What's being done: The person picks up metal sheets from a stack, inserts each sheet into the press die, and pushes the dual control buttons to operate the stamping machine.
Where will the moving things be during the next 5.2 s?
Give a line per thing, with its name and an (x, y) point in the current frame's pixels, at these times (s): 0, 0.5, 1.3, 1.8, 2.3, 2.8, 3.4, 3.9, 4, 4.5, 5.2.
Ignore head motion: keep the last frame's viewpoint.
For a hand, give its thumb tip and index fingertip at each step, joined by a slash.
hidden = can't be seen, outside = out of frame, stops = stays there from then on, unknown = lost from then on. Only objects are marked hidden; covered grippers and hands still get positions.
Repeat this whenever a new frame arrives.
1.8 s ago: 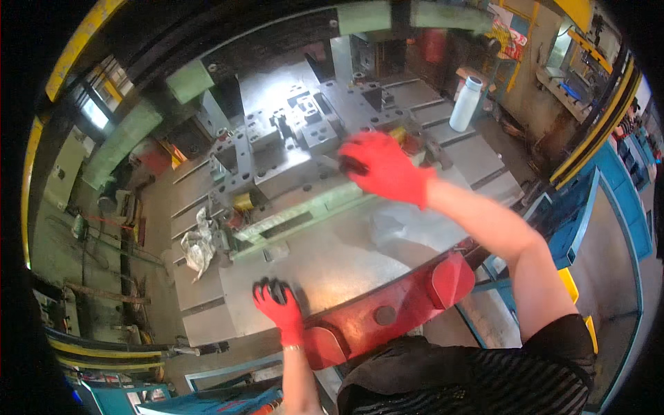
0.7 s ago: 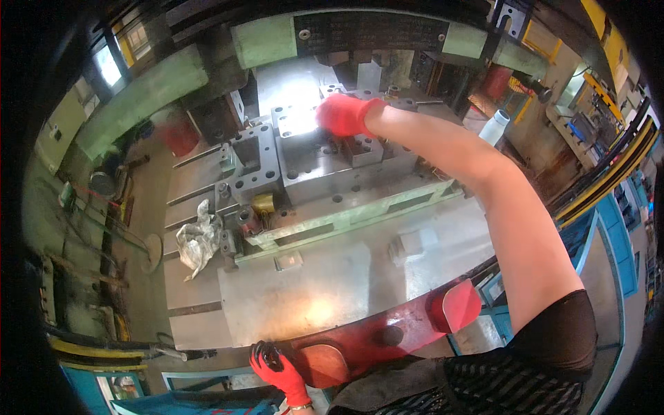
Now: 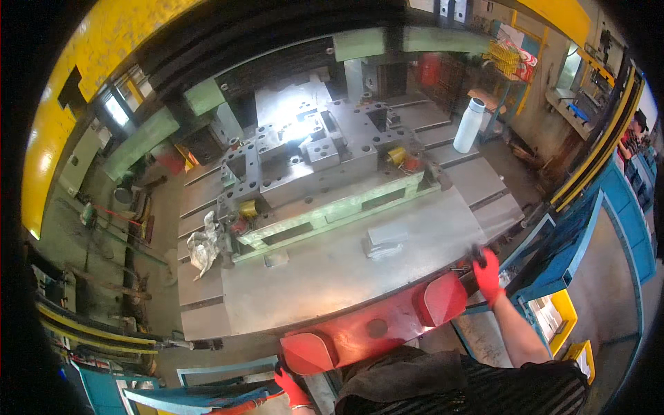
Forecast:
small metal sheet: (302, 129) (302, 129) (302, 129) (302, 129) (302, 129) (302, 129) (291, 134) (271, 206) (259, 245) (279, 254) (278, 256)
small metal sheet: hidden hidden hidden hidden hidden hidden (445, 213) (443, 250) (433, 259) (382, 259) (286, 116)
left hand: (281, 366)/(277, 361) (282, 354)/(283, 347) (280, 348)/(280, 343) (284, 353)/(286, 349) (275, 365)/(270, 362) (266, 323)/(255, 316) (287, 138)/(275, 135) (257, 207)/(250, 203) (251, 245)/(245, 243) (270, 257)/(256, 257) (267, 294)/(253, 287)
right hand: (470, 262)/(476, 248) (444, 301)/(445, 294) (447, 303)/(449, 297) (406, 245)/(406, 216) (393, 234)/(389, 227) (391, 240)/(386, 234) (433, 236)/(430, 231) (437, 258)/(431, 256) (433, 267)/(427, 263) (416, 264)/(410, 256) (304, 135)/(305, 132)

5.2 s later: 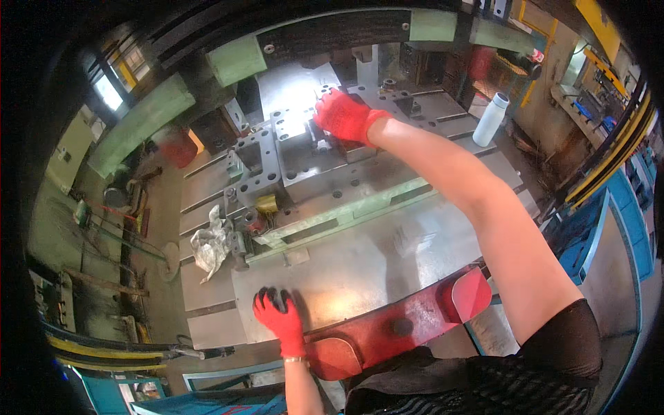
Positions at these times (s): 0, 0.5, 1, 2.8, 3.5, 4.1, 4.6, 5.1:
small metal sheet: (321, 98) (325, 104) (329, 111) (345, 122) (345, 122) (345, 122) (315, 115) (279, 223)
small metal sheet: hidden hidden hidden hidden hidden hidden (434, 222) (434, 238)
left hand: (284, 298)/(269, 291) (273, 344)/(263, 340) (286, 343)/(276, 339) (301, 356)/(296, 351) (301, 371)/(291, 367) (298, 240)/(285, 215) (306, 120)/(292, 118) (259, 230)/(245, 226)
right hand: (327, 121)/(327, 118) (325, 122)/(324, 120) (336, 136)/(332, 128) (487, 269)/(487, 259) (420, 235)/(412, 223) (429, 238)/(422, 227) (451, 224)/(446, 219) (452, 246)/(443, 235)

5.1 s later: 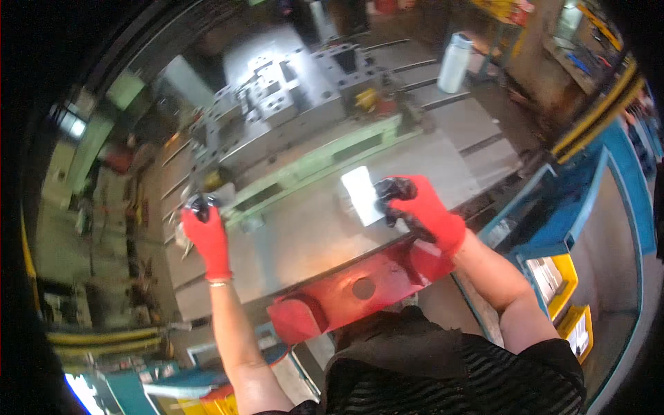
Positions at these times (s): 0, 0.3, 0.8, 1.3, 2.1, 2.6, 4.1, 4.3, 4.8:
small metal sheet: (220, 195) (248, 227) (253, 224) stops
small metal sheet: (363, 195) (333, 228) (302, 246) (270, 285) (191, 168) (214, 82) (233, 105) stops
left hand: (211, 204)/(199, 201) (238, 236)/(229, 237) (303, 244)/(296, 221) (277, 268)/(272, 253) (251, 271)/(243, 257) (246, 312)/(240, 306) (285, 324)/(281, 314) (289, 316)/(282, 308) (292, 313)/(285, 305)
right hand: (385, 203)/(375, 192) (375, 220)/(365, 209) (345, 244)/(336, 232) (316, 279)/(308, 262) (273, 156)/(265, 141) (267, 91)/(265, 88) (444, 251)/(441, 243) stops

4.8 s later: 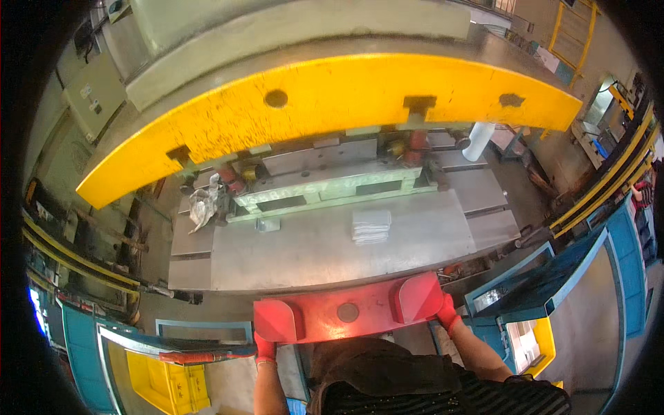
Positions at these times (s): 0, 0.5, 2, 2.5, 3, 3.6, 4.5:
small metal sheet: (301, 115) (301, 115) (301, 115) (301, 115) (301, 115) (301, 115) (282, 136)
small metal sheet: hidden hidden (372, 210) (363, 215) (361, 215) (336, 211) (428, 235)
left hand: (270, 322)/(266, 312) (268, 329)/(265, 320) (236, 305)/(227, 295) (347, 228)/(341, 212) (344, 218)/(342, 218) (333, 197)/(336, 210) (271, 141)/(261, 140)
right hand: (425, 302)/(428, 296) (446, 274)/(452, 266) (381, 203)/(377, 198) (372, 210)/(368, 203) (374, 214)/(372, 209) (355, 228)/(353, 217) (435, 240)/(435, 236)

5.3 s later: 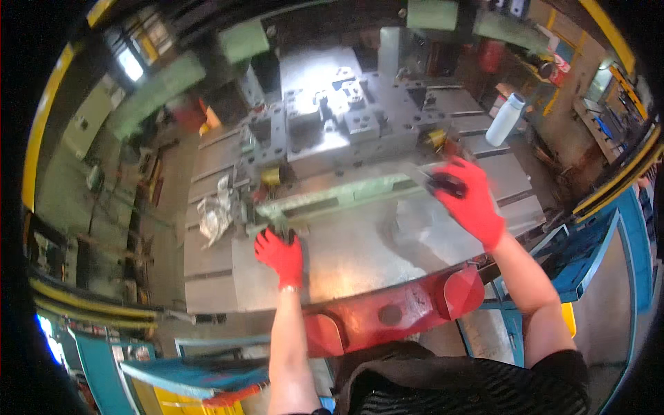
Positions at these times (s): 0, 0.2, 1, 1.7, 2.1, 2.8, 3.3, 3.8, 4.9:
small metal sheet: (419, 176) (353, 82) (331, 82) (366, 92) (366, 92) (366, 92) (366, 92) (366, 92) (314, 108)
left hand: (292, 232)/(271, 228) (293, 248)/(277, 241) (270, 319)/(259, 311) (281, 340)/(275, 336) (289, 328)/(285, 322) (293, 324)/(288, 318) (300, 332)/(294, 327) (280, 341)/(268, 335) (289, 114)/(278, 113)
right hand: (435, 188)/(435, 169) (365, 110)/(360, 98) (341, 101)/(343, 101) (484, 231)/(487, 214) (458, 297)/(460, 285) (455, 296)/(457, 287) (477, 257)/(481, 244) (417, 229)/(413, 214) (447, 250)/(446, 246)

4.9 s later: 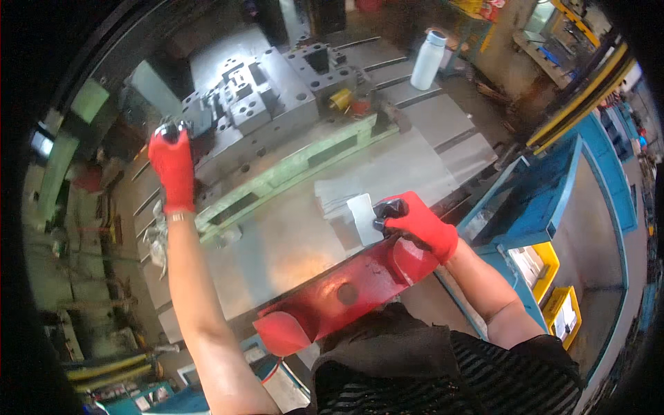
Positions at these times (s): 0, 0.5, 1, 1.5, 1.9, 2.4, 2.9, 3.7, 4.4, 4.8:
small metal sheet: (197, 118) (230, 237) stops
small metal sheet: (364, 219) (353, 237) (252, 146) (221, 79) (223, 78) (226, 73) (212, 95) (236, 82) (236, 82) hidden
left hand: (183, 130)/(174, 132) (225, 239)/(208, 238) (229, 262)/(211, 259) (236, 330)/(223, 325) (237, 328)/(226, 324) (245, 329)/(238, 326) (243, 330)/(235, 327) (250, 348)/(243, 348) (276, 325)/(277, 321) (271, 325)/(271, 321)
right hand: (378, 224)/(377, 219) (373, 238)/(364, 225) (289, 152)/(275, 132) (231, 97)/(235, 93) (235, 93)/(236, 90) (236, 94)/(235, 87) (224, 101)/(225, 101) (367, 166)/(359, 143) (418, 252)/(421, 246) (416, 259)/(419, 250)

